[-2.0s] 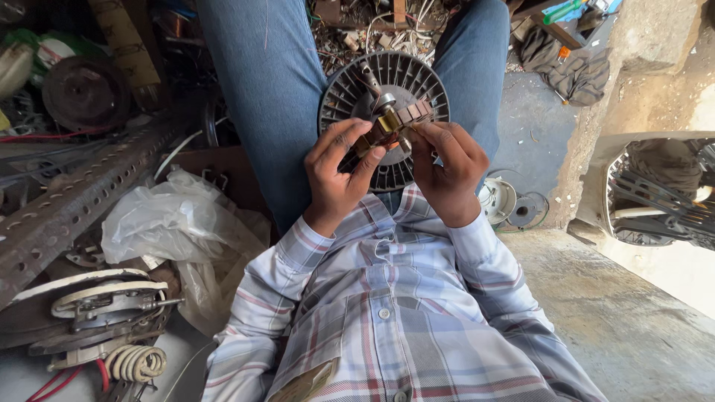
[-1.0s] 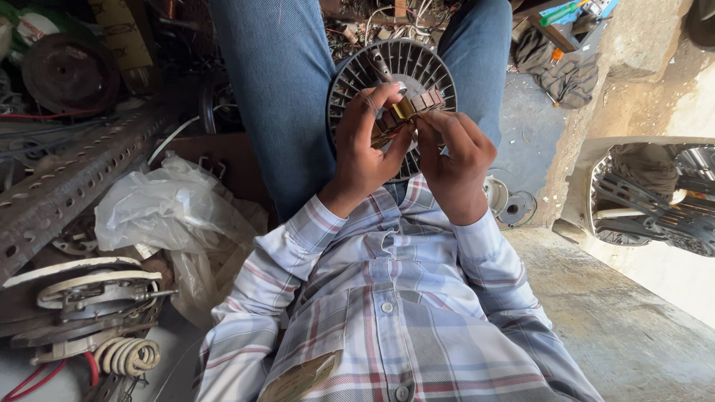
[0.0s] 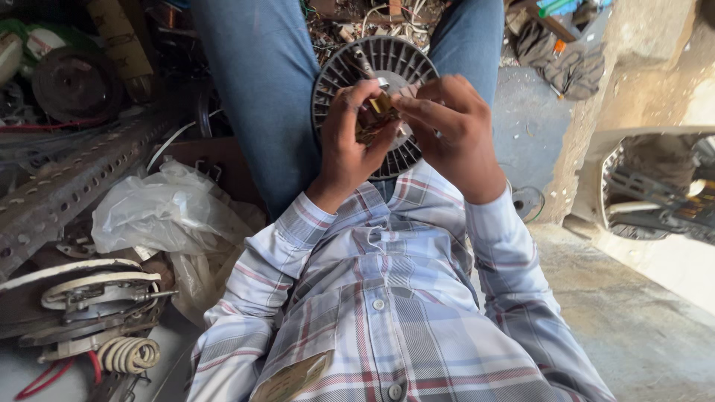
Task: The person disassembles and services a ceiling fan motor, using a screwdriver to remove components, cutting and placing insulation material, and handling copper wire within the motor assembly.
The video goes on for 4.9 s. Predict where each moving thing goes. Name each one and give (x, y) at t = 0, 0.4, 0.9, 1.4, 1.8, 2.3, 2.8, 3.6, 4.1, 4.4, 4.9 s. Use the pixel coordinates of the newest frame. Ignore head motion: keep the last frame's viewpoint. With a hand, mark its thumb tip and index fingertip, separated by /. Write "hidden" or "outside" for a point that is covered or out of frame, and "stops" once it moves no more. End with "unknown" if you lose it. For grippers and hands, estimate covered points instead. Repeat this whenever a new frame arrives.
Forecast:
fan motor stator with shaft: (379, 106) (385, 108) (387, 105) (383, 109) (390, 120) (394, 116) (381, 114) (369, 123) (367, 117) (368, 116) (376, 114)
left hand: (397, 118)/(374, 82) (395, 117)/(371, 84) (397, 118)/(367, 82) (399, 122)/(370, 88) (397, 140)/(369, 107) (393, 136)/(372, 112) (392, 133)/(359, 90) (380, 132)/(358, 95) (374, 130)/(355, 95) (377, 128)/(359, 94) (388, 124)/(367, 96)
right hand: (402, 115)/(396, 97) (423, 114)/(413, 81) (427, 108)/(424, 82) (410, 117)/(408, 84) (413, 128)/(413, 115) (411, 126)/(416, 117) (432, 128)/(424, 86) outside outside outside (508, 129)/(499, 99)

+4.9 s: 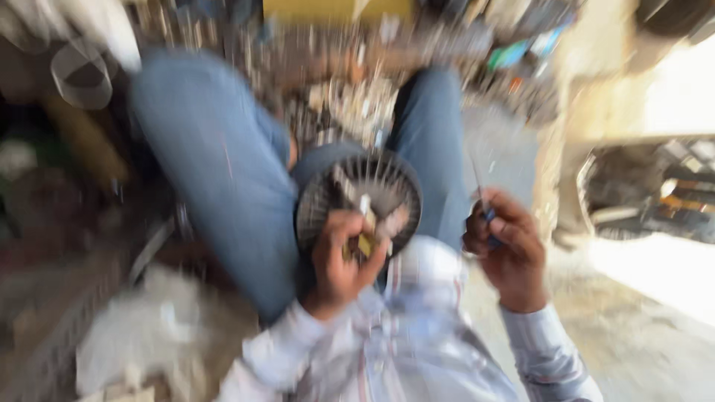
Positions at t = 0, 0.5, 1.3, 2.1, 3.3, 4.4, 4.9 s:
fan motor stator with shaft: (373, 232) (375, 226) (374, 225) (366, 225) (364, 221) stops
blue-handled screwdriver: (486, 210) (418, 267) (392, 256) (181, 368) hidden (414, 264) (403, 264)
left hand: (386, 239)/(362, 222) (386, 234)/(360, 214) (385, 235)/(354, 218) (378, 237)/(343, 214) (215, 296)/(197, 280) (375, 232)/(335, 205) (374, 231)/(334, 206)
right hand: (501, 226)/(486, 195) (431, 285)/(422, 260) (394, 296)/(394, 250) (365, 323)/(351, 299) (443, 241)/(442, 236) (438, 271)/(428, 256) (418, 277)/(406, 251)

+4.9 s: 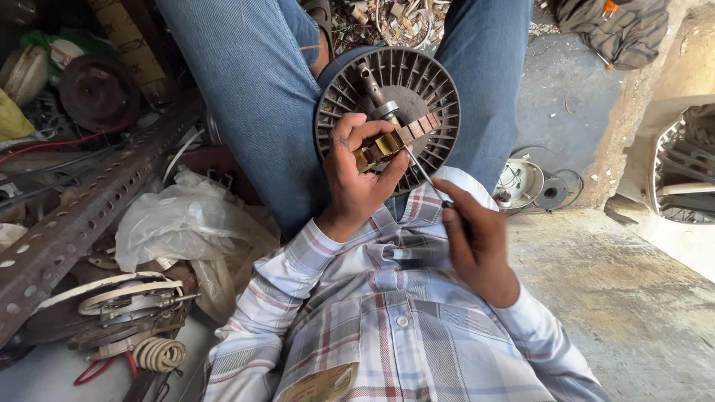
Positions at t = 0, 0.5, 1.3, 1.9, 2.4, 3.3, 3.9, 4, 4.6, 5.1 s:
fan motor stator with shaft: (395, 137) (395, 142) (397, 143) (401, 143) (402, 147) (399, 149) (415, 165) (416, 163) (413, 159) (408, 158)
blue-handled screwdriver: (432, 186) (404, 158) (443, 180) (435, 176) (420, 184) (421, 202) (414, 210) (410, 208) (424, 181) (428, 198)
left hand: (404, 151)/(363, 113) (406, 156)/(367, 123) (410, 158)/(375, 137) (414, 158)/(373, 134) (413, 162)/(378, 141) (416, 160)/(382, 143) (411, 180)/(395, 158) (407, 182)/(394, 163) (399, 174)/(388, 164) (402, 179)/(375, 160)
right hand: (445, 209)/(437, 178) (412, 212)/(408, 161) (454, 187)/(436, 164) (446, 192)/(436, 167) (429, 220)/(424, 184) (425, 212)/(421, 185) (419, 253)/(430, 198) (415, 257)/(429, 202) (474, 242)/(457, 215) (449, 244)/(453, 211)

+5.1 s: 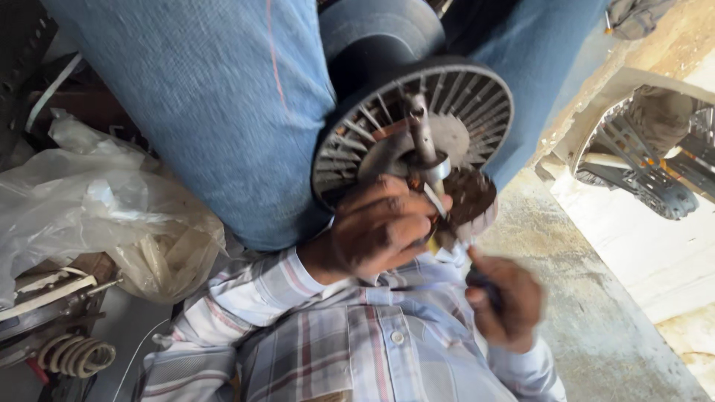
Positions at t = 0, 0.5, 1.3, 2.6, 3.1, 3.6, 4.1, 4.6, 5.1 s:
fan motor stator with shaft: (449, 204) (451, 212) (454, 219) (476, 256) (462, 251) (456, 241) (468, 246) (468, 247) (474, 236)
blue-handled screwdriver: (478, 279) (468, 254) (561, 264) (505, 303) (501, 301) (497, 298) (496, 294) (494, 290) (531, 230)
left hand: (442, 239)/(423, 225) (455, 226)/(433, 212) (461, 241)/(429, 198) (463, 257)/(468, 242) (437, 246)/(461, 243) (426, 242)/(453, 243) (428, 252)/(458, 248) (433, 256)/(455, 250) (430, 251)/(455, 242)
right hand: (458, 284)/(472, 252) (459, 272)/(469, 230) (538, 282)/(553, 269) (474, 251)/(480, 242) (471, 251)/(470, 247) (477, 249)/(476, 238) (489, 250)/(475, 229) (486, 246)/(474, 226) (475, 232)/(511, 212)

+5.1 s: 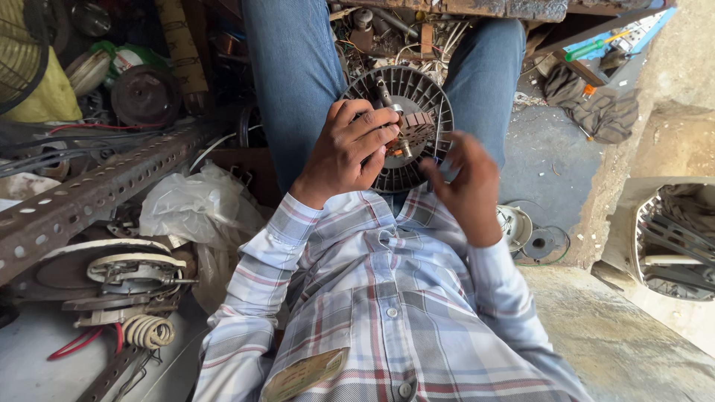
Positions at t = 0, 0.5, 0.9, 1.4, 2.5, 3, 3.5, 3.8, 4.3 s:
fan motor stator with shaft: (407, 128) (403, 122) (401, 123) (389, 121) (382, 124) (387, 123) (386, 123) (383, 121) (389, 119)
blue-handled screwdriver: (464, 153) (490, 134) (433, 138) (421, 138) hidden hidden (415, 139) (416, 138) hidden
left hand: (383, 146)/(395, 132) (390, 149)/(395, 133) (394, 145)/(393, 133) stops
right hand: (428, 161)/(444, 138) (510, 152)/(500, 146) (436, 153)/(439, 149) (400, 134)/(389, 114) (397, 135)/(386, 118) (399, 139)/(388, 113) (401, 141)/(388, 117) (397, 135)/(388, 116) (396, 135)/(404, 109)

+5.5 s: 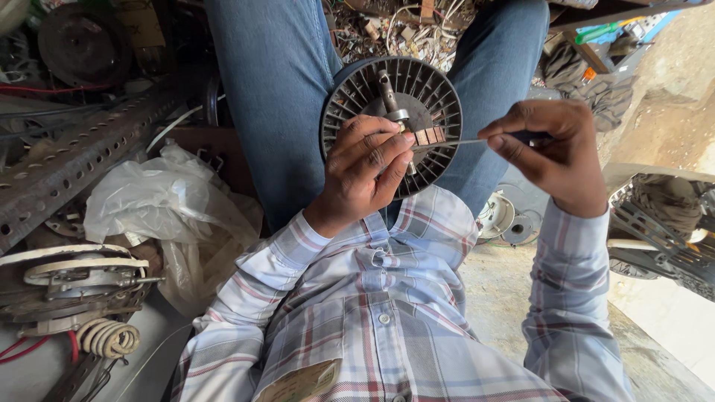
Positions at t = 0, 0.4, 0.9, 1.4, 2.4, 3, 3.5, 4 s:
fan motor stator with shaft: (413, 135) (406, 134) (394, 145) (389, 145) stops
blue-handled screwdriver: (503, 137) (493, 118) (489, 104) (483, 104) (477, 105) (475, 109) (477, 101) (483, 105)
left hand: (410, 153)/(410, 137) (412, 147)/(409, 121) (414, 152)/(385, 102) (409, 150)/(383, 108) (407, 150)/(373, 130) (408, 151)/(371, 134) stops
right hand: (492, 136)/(489, 135) (457, 133)/(456, 124) (452, 113)/(449, 121) (446, 115)/(443, 122) (442, 118)/(438, 121) (439, 123)/(438, 127) (449, 118)/(445, 121) (442, 112)/(439, 118)

